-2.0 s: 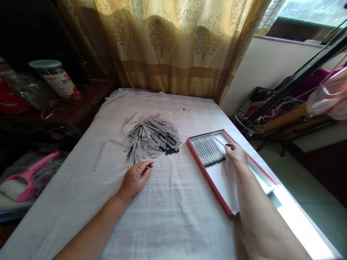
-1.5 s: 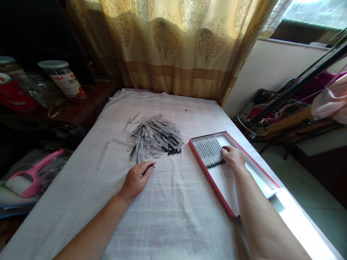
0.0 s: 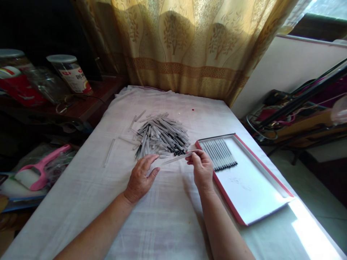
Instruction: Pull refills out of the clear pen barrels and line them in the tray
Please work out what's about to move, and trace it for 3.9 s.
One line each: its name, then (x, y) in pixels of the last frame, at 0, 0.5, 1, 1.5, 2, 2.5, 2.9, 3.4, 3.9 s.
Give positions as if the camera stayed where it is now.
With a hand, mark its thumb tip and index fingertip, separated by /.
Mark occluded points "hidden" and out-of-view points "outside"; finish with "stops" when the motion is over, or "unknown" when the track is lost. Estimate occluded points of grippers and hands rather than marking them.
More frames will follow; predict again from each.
clear pen barrel: (176, 158) (164, 171) (154, 164) (157, 159) (160, 160) (162, 161) (159, 159) (160, 162) (164, 163)
black ink refill: hidden hidden (175, 143) (190, 142) (192, 150) (167, 159) hidden hidden hidden
small black pen end plug: hidden hidden hidden hidden hidden hidden (176, 154) (175, 156) (182, 162)
right hand: (193, 152)/(192, 153) (173, 146)/(172, 148) (174, 144)/(174, 143) (197, 141)/(195, 141) (207, 143)/(204, 144) (175, 159)/(172, 152) (180, 156)/(175, 152) (173, 159)/(173, 158) (184, 161)/(180, 163)

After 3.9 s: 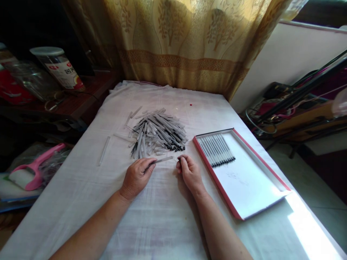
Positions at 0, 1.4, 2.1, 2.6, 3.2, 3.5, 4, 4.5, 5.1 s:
clear pen barrel: (160, 160) (165, 165) (165, 165) (165, 164) (165, 164) (165, 164) (166, 164) (164, 163) (168, 160)
left hand: (154, 165)/(157, 160) (157, 168)/(160, 164) (157, 168)/(160, 164) (157, 167)/(159, 163) (157, 167)/(156, 167) (158, 168)/(156, 163) (156, 167)/(155, 166) (155, 165)/(153, 164) (129, 150)/(129, 149)
right hand: (180, 157)/(177, 160) (177, 161)/(176, 172) (177, 164)/(175, 164) (177, 165)/(175, 164) (178, 164)/(177, 162) (178, 164)/(176, 162) (179, 163)/(178, 160) (177, 163)/(176, 162) (181, 157)/(179, 157)

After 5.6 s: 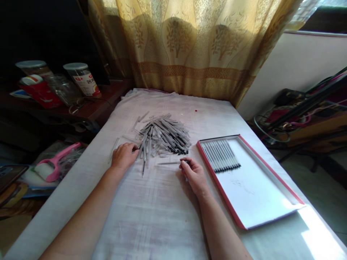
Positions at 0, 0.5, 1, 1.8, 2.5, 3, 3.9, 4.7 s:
clear pen barrel: (170, 163) (173, 162) (175, 161) (175, 161) (172, 171) (171, 171) (240, 148) (235, 151)
clear pen cap: hidden hidden (147, 151) (157, 161) (163, 171) (162, 171) hidden hidden
left hand: (137, 150)/(137, 150) (139, 149)/(139, 147) (147, 153)/(148, 151) (157, 164)/(158, 161) (165, 174)/(166, 172) (165, 173)/(164, 170) (163, 168)/(162, 164) (147, 156)/(148, 154)
right hand: (181, 161)/(180, 161) (183, 160)/(181, 160) (188, 158)/(186, 159) (189, 158)/(186, 159) (181, 173)/(179, 172) (179, 172)/(176, 173) (245, 152)/(243, 150) (233, 151)/(235, 147)

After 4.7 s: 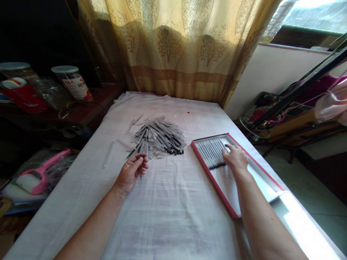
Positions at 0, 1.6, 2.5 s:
clear pen barrel: hidden (131, 150) (155, 158)
black ink refill: hidden (140, 162) (178, 147)
left hand: (145, 159)/(145, 156) (129, 153)/(131, 148) (148, 164)/(152, 159)
right hand: (224, 149)/(225, 145) (141, 170)/(142, 170) (175, 147)/(177, 149)

